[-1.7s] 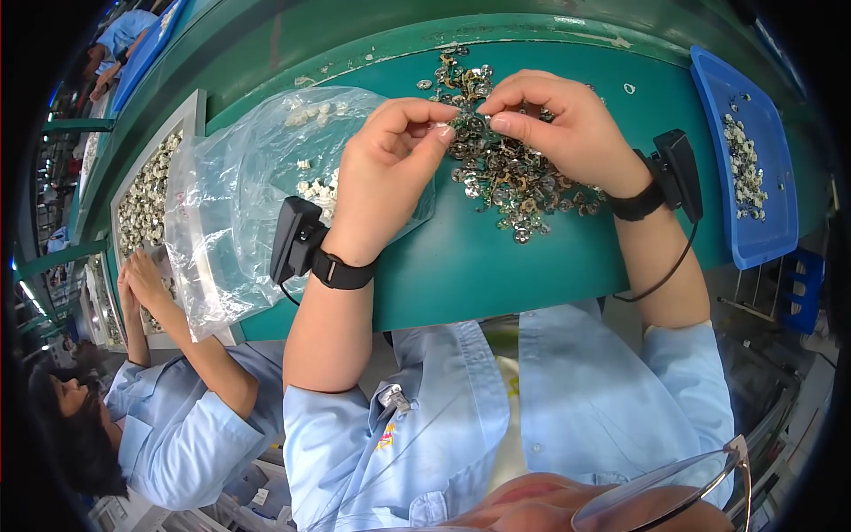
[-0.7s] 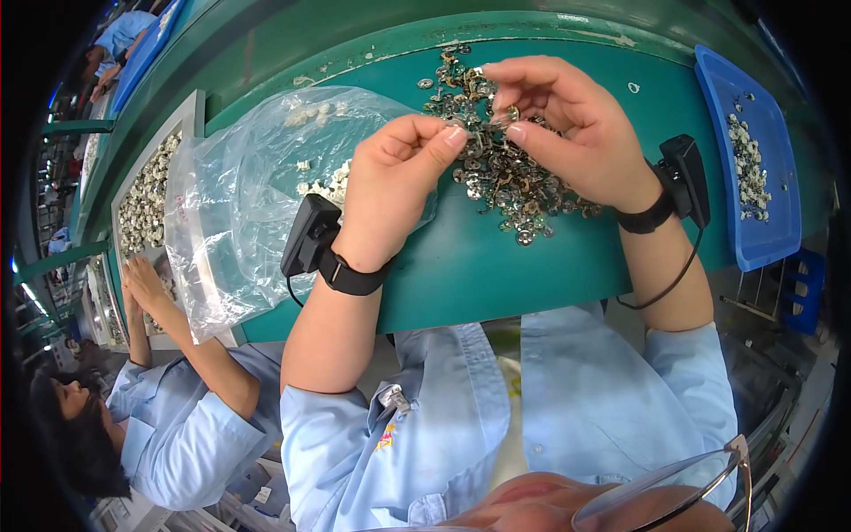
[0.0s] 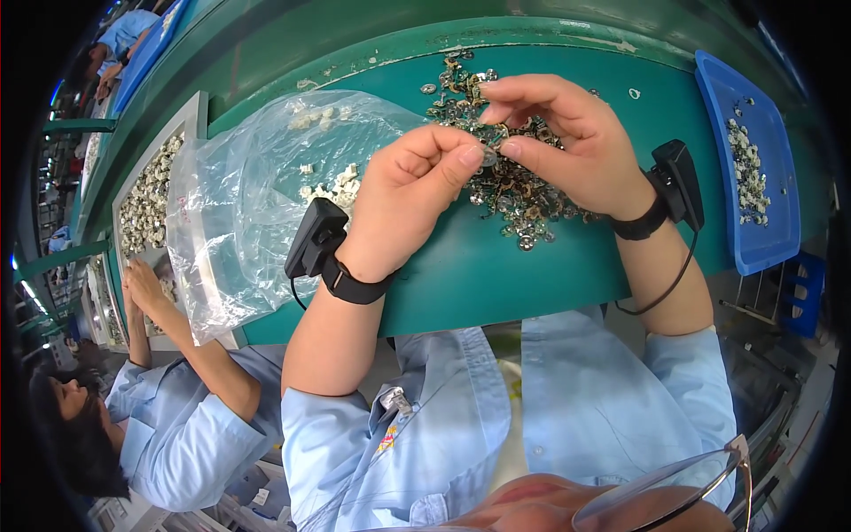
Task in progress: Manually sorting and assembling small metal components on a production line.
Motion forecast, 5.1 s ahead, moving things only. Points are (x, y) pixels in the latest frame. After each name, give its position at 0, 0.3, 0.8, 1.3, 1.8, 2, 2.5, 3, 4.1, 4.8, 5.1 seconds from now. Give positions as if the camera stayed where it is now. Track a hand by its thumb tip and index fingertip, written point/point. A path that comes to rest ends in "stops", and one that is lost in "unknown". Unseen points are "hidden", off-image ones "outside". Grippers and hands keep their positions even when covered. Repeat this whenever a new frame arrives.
small white plastic part: hidden hidden hidden hidden hidden hidden hidden (464, 181) (497, 161) (479, 168) (482, 154)
small round metal contact disc: (488, 156) (496, 163) (491, 140) (485, 118) (477, 141) (467, 138) (437, 130) (468, 143) (486, 155) (474, 164) (475, 149)
left hand: (471, 152)/(482, 149) (475, 156)/(486, 158) (473, 151)/(487, 149) (496, 172)/(483, 135) (473, 157)/(464, 121) (461, 148)/(458, 121) (424, 131)/(433, 116) (457, 150)/(463, 132) (476, 181)/(472, 157) (473, 178)/(464, 162) (462, 158)/(465, 149)
right hand: (513, 149)/(484, 91) (511, 144)/(484, 87) (499, 162)/(476, 141) (511, 134)/(503, 110) (503, 157)/(495, 140) (496, 167)/(488, 150) (485, 192)/(485, 152) (467, 195)/(476, 170) (495, 183)/(497, 150) (499, 185)/(487, 163) (490, 174)/(485, 141)

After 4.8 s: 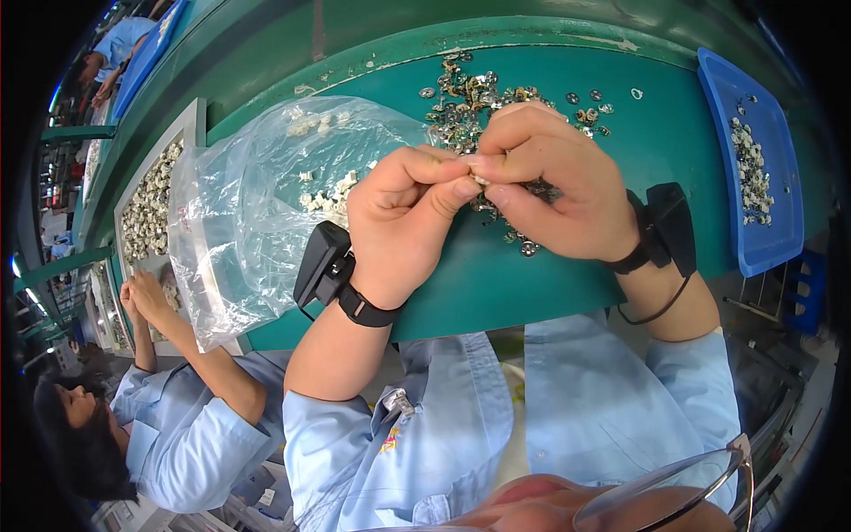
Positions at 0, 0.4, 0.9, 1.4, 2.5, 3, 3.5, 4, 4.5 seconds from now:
small white plastic part: (479, 177) (481, 162) (488, 153) (655, 29) hidden hidden hidden hidden hidden
small round metal contact disc: (473, 173) (474, 156) (475, 150) (648, 32) hidden hidden hidden hidden hidden
left hand: (473, 187)/(463, 171) (461, 166)/(464, 157) (450, 149)/(455, 140) (431, 151)/(419, 140) (418, 161)/(407, 137) (411, 168)/(413, 148) (431, 135)/(434, 117) (445, 142)/(452, 125) (447, 143)/(450, 118)
right hand: (499, 193)/(486, 173) (490, 182)/(484, 150) (497, 163)/(484, 136) (644, 29)/(651, 15) (752, 98)/(730, 72) (611, 39)/(585, 32) (499, 136)/(490, 112) (499, 141)/(498, 126) (499, 154)/(498, 137)

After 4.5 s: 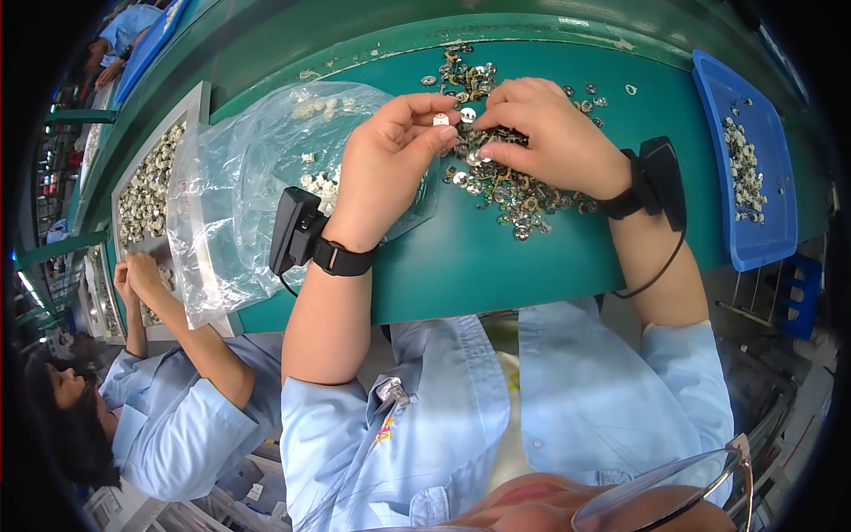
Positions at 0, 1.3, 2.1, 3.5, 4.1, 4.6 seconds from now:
small white plastic part: (440, 121) (449, 127) (457, 130) (449, 133) hidden hidden
small round metal contact disc: hidden hidden hidden (473, 129) (487, 143) (482, 129)
left hand: (445, 127)/(449, 105) (460, 137)/(458, 115) (466, 140)/(470, 119) (468, 144)/(464, 118) (478, 161)/(481, 144) (469, 154)/(470, 108)
right hand: (495, 141)/(495, 124) (516, 132)/(510, 119) (519, 105)/(496, 78) (499, 136)/(485, 127) (504, 125)/(503, 120) (503, 134)/(500, 130)

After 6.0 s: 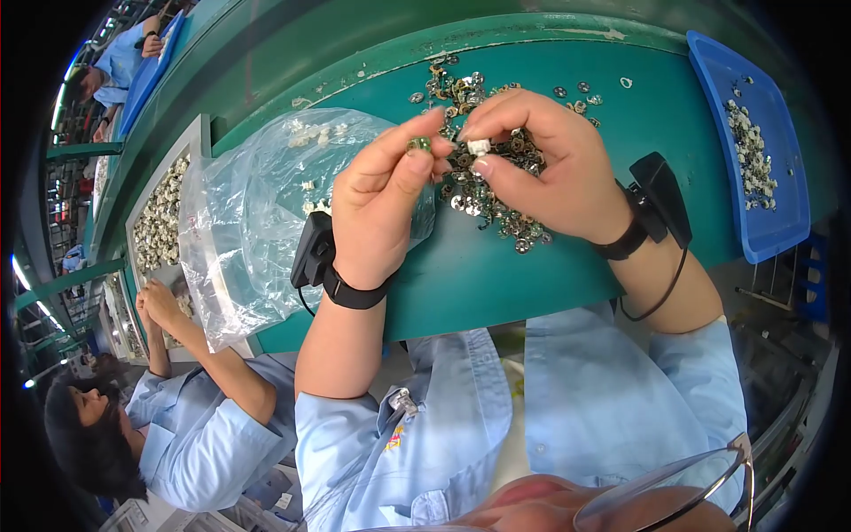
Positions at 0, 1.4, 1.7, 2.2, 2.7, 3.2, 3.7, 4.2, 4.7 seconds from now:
small white plastic part: (479, 146) (489, 137) (483, 148) (469, 158) (465, 153) (469, 154) (463, 176) (469, 175) (467, 183)
small round metal contact disc: (420, 144) (463, 151) (458, 150) (463, 159) (458, 154) (462, 151) (456, 174) hidden hidden
left hand: (426, 162)/(437, 117) (459, 175)/(455, 143) (454, 173)/(445, 142) (461, 178)/(458, 155) (461, 173)/(454, 155) (461, 167)/(461, 151) (444, 169)/(453, 175) (445, 158)/(471, 154) (450, 165)/(483, 163)
right hand: (488, 161)/(476, 146) (497, 154)/(486, 128) (493, 161)/(482, 136) (484, 174)/(475, 157) (485, 161)/(473, 147) (484, 166)/(470, 148) (469, 203)/(466, 170) (471, 198)/(469, 161) (470, 205)/(466, 168)

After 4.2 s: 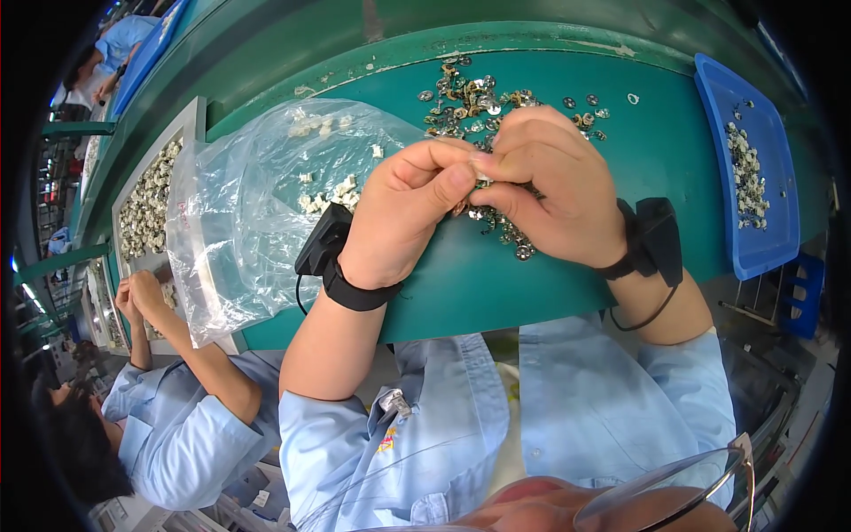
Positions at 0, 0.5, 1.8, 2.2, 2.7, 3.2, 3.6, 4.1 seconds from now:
small white plastic part: hidden hidden (433, 139) (441, 137) (427, 170) (419, 170) (412, 170) hidden
small round metal contact disc: hidden hidden hidden (495, 133) (479, 143) (453, 138) (445, 142) (422, 149)
left hand: (459, 160)/(484, 158) (464, 167)/(495, 167) (437, 151)/(430, 134) (441, 131)/(452, 126) (469, 150)/(469, 140) (451, 154)/(463, 135) (446, 160)/(455, 134) (408, 162)/(433, 135)
right hand: (480, 202)/(484, 165) (479, 210)/(481, 172) (532, 95)/(522, 77) (505, 147)/(505, 137) (496, 149)/(482, 135) (490, 173)/(469, 142) (492, 200)/(463, 154) (483, 218)/(465, 188)

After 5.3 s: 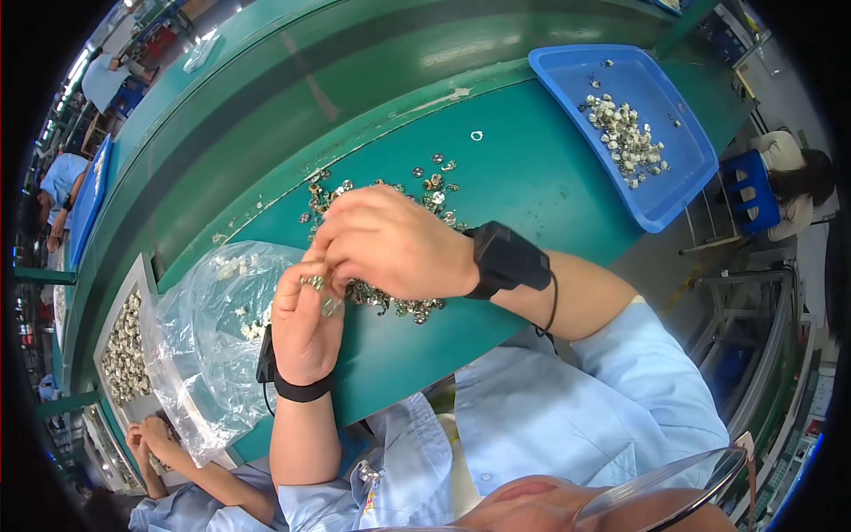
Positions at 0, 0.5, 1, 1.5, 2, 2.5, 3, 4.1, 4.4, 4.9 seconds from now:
small white plastic part: hidden (351, 238) (350, 243) (381, 220) (384, 227) (381, 231) (374, 241) (356, 262) stops
small round metal contact disc: (316, 282) (341, 265) (353, 249) (366, 233) (364, 235) (372, 241) (359, 234) (351, 262) stops
left hand: (318, 289)/(327, 269) (338, 274)/(334, 254) (351, 273)/(338, 252) (359, 251)/(353, 235) (361, 251)/(358, 239) (372, 258)/(365, 249) (360, 252)/(353, 242) (354, 275)/(348, 260) (356, 276)/(349, 262) (352, 278)/(343, 267)
right hand: (345, 268)/(339, 263) (354, 247)/(336, 233) (367, 244)/(347, 230) (383, 229)/(367, 214) (385, 243)/(370, 222) (383, 246)/(374, 221) (379, 250)/(365, 236) (365, 269)/(351, 258) stops

